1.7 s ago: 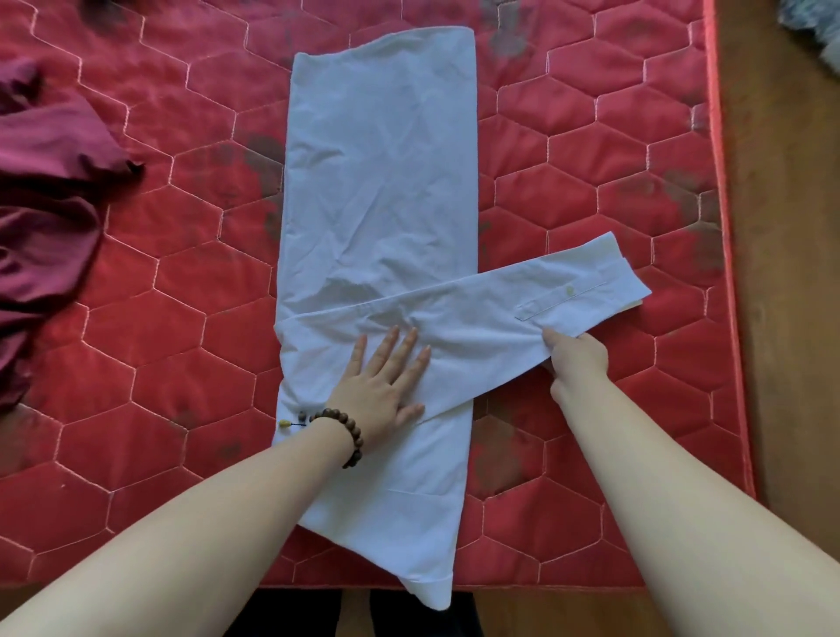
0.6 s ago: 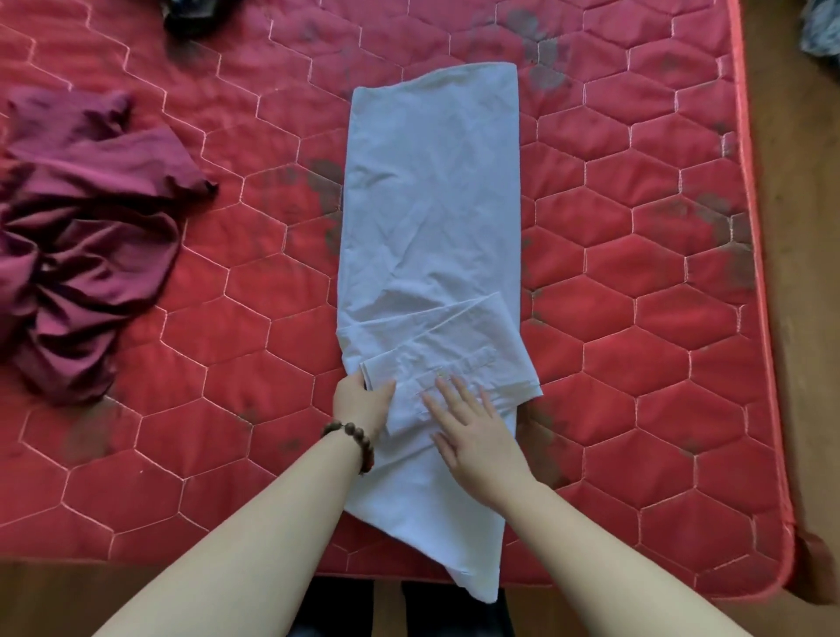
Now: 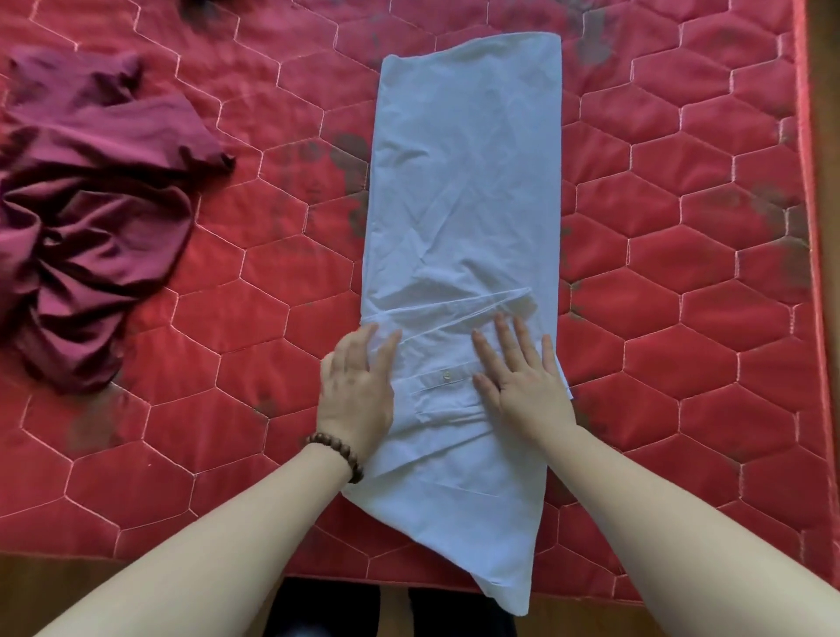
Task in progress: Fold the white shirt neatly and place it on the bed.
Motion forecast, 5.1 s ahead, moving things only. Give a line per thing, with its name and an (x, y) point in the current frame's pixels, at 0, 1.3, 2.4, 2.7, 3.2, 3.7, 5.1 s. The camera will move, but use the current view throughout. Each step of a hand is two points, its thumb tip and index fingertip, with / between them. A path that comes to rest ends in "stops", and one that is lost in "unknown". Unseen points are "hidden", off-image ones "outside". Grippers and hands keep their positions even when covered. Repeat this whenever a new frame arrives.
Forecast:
white shirt: (459, 315) (464, 308) (468, 278) (468, 280) (466, 276) (468, 278) (473, 291)
left hand: (380, 377)/(395, 333) (373, 324)/(382, 325) (399, 267)/(389, 286) (389, 288)/(373, 305) (436, 353)/(438, 316) (438, 302)/(440, 253) (393, 285)/(387, 304)
right hand: (477, 371)/(480, 328) (538, 364)/(530, 379) (551, 284)/(549, 321) (540, 324)/(537, 330) (452, 360)/(464, 319) (489, 278)/(510, 231) (540, 287)/(539, 314)

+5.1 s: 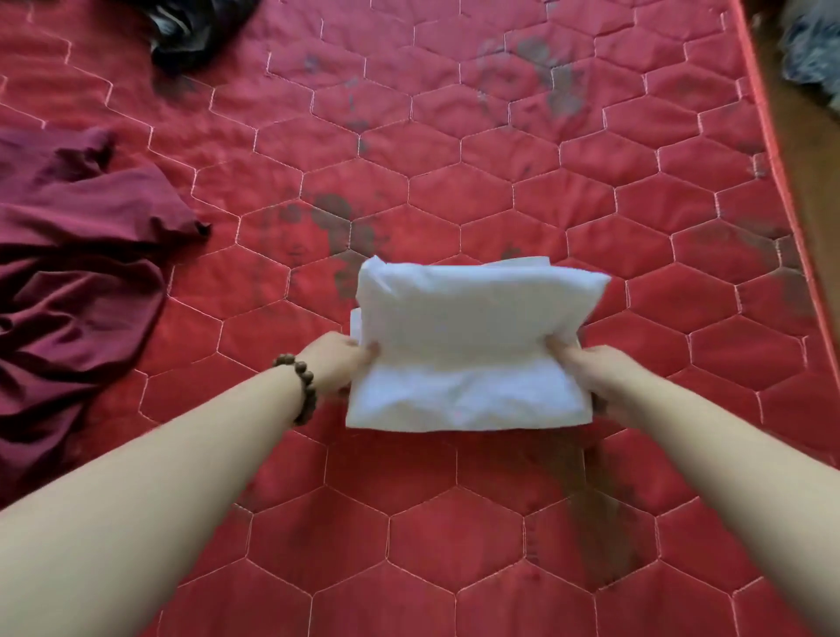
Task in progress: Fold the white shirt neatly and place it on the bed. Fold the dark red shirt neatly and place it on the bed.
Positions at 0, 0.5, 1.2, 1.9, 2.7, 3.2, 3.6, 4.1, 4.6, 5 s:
white shirt: (472, 348) (462, 364) (453, 366) (450, 364) (452, 360) (532, 380) (581, 387) (564, 403) stops
left hand: (386, 349)/(381, 369) (374, 391)/(380, 402) (376, 356)/(356, 313) (415, 367)/(391, 323) (419, 374)/(383, 333) (500, 387)/(472, 336) (550, 393)/(524, 340) (462, 427)/(427, 371) (148, 377)/(114, 319) (16, 336)/outside
right hand: (543, 338)/(545, 366) (557, 346)/(564, 366) (508, 319)/(516, 288) (469, 310)/(464, 272) (487, 343)/(496, 294) (576, 368)/(589, 322) (629, 380)/(645, 334) (562, 430)/(578, 384) (268, 404)/(286, 353) (31, 301)/(16, 227)

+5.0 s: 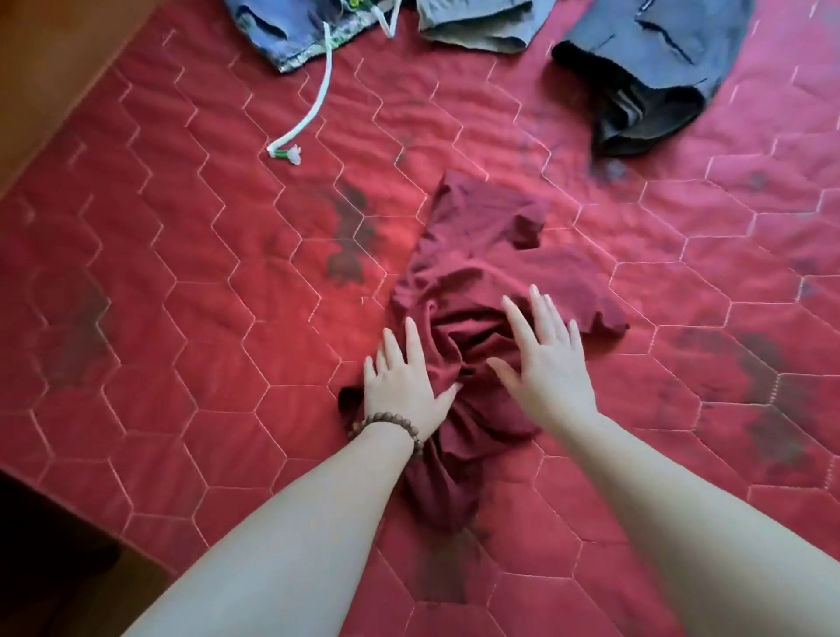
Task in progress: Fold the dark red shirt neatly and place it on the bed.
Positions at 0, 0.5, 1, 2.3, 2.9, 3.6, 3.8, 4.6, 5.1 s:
dark red shirt: (475, 328) (502, 376) (685, 543) outside hidden hidden hidden hidden hidden
left hand: (457, 379)/(404, 317) (481, 452)/(450, 391) outside/(637, 565) unknown
right hand: (491, 361)/(509, 297) (515, 428)/(517, 376) outside/(725, 582) unknown

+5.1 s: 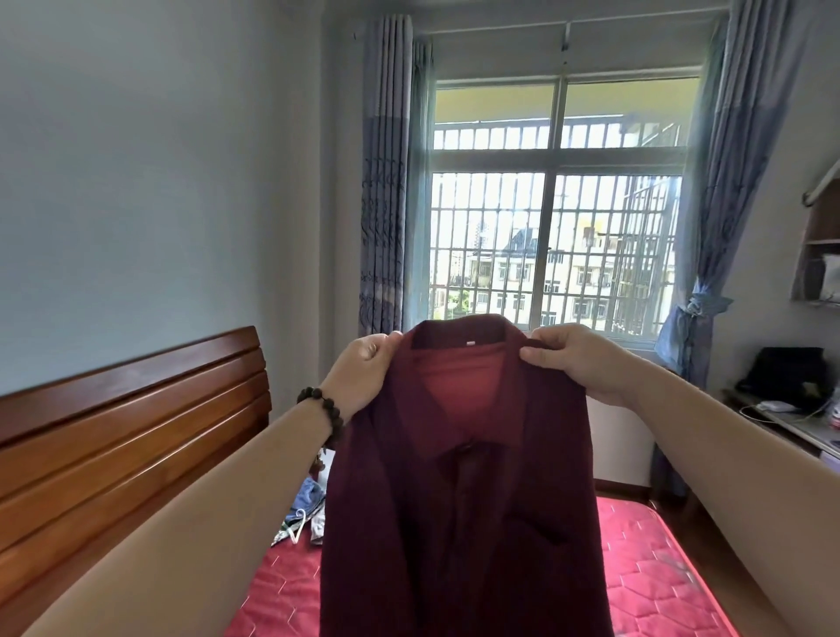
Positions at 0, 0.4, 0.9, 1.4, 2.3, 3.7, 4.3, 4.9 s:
dark red shirt: (466, 499) (460, 499) (465, 492) (467, 511) (444, 524) (455, 553) (455, 536) (452, 545)
left hand: (404, 335)/(396, 368) (415, 378)/(397, 374) (400, 332)/(396, 345) (386, 365)/(384, 367) (346, 369)/(361, 367) (357, 424)/(362, 438) (401, 404)/(400, 404) (463, 395)/(448, 406)
right hand: (516, 354)/(517, 362) (528, 346)/(529, 369) (531, 338)/(557, 363) (549, 353)/(554, 361) (531, 376)/(542, 389) (543, 371)/(548, 386) (536, 396)/(516, 387) (471, 409)/(471, 402)

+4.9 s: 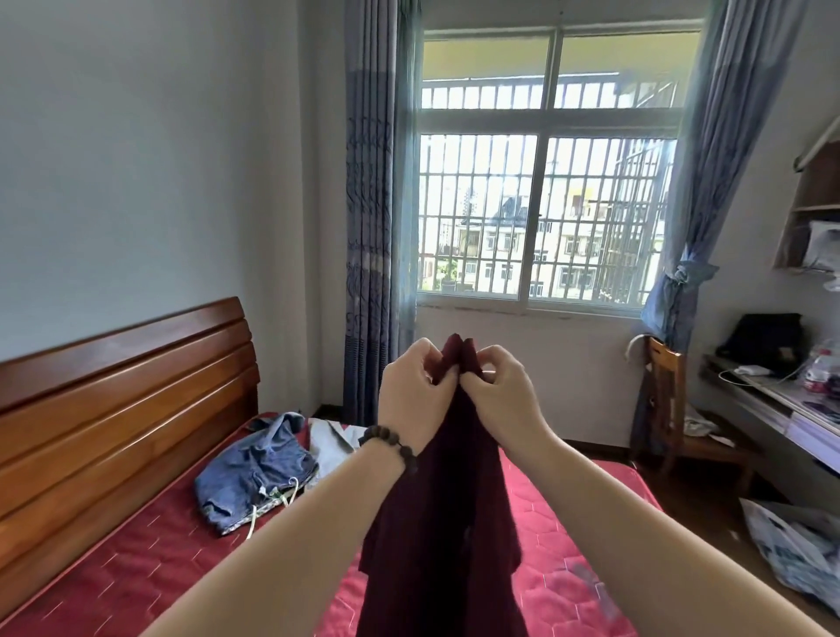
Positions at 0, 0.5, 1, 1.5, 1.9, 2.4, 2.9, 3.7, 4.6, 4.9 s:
dark red shirt: (446, 512) (432, 517) (437, 511) (479, 505) (481, 495) (496, 509) (476, 495) (426, 522) (483, 513) (511, 500)
left hand: (456, 363)/(441, 375) (453, 383)/(451, 375) (452, 381)/(429, 376) (434, 430)/(446, 426) (436, 415)/(456, 420) (482, 462)/(457, 458) (426, 384)/(419, 387) (392, 452)/(376, 461) (471, 511)/(468, 497) (464, 509)/(456, 513)
right hand: (465, 376)/(465, 369) (481, 345)/(476, 338) (470, 358)/(480, 355) (479, 337)/(483, 333) (506, 329)/(512, 324) (507, 335)/(514, 330) (550, 327)/(551, 321) (480, 362)/(474, 355) (517, 366)/(515, 359) (557, 342)/(557, 334)

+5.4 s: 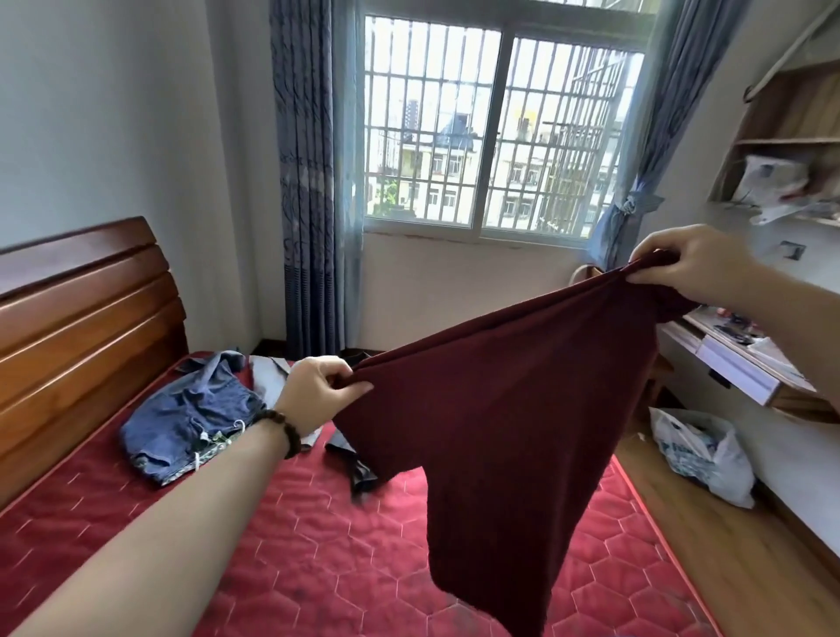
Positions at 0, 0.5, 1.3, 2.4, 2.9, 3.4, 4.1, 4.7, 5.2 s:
dark red shirt: (512, 427) (463, 404) (453, 354) outside outside outside outside (419, 633) (413, 619)
left hand: (369, 386)/(354, 391) (341, 346)/(343, 331) (358, 311)/(362, 303) outside outside outside outside/(373, 635) (349, 600)/(346, 574) (371, 581)/(366, 557)
right hand: (625, 280)/(627, 272) (585, 289)/(587, 279) (538, 277)/(543, 274) outside outside outside outside (365, 595)/(370, 564) (385, 582)/(383, 557)

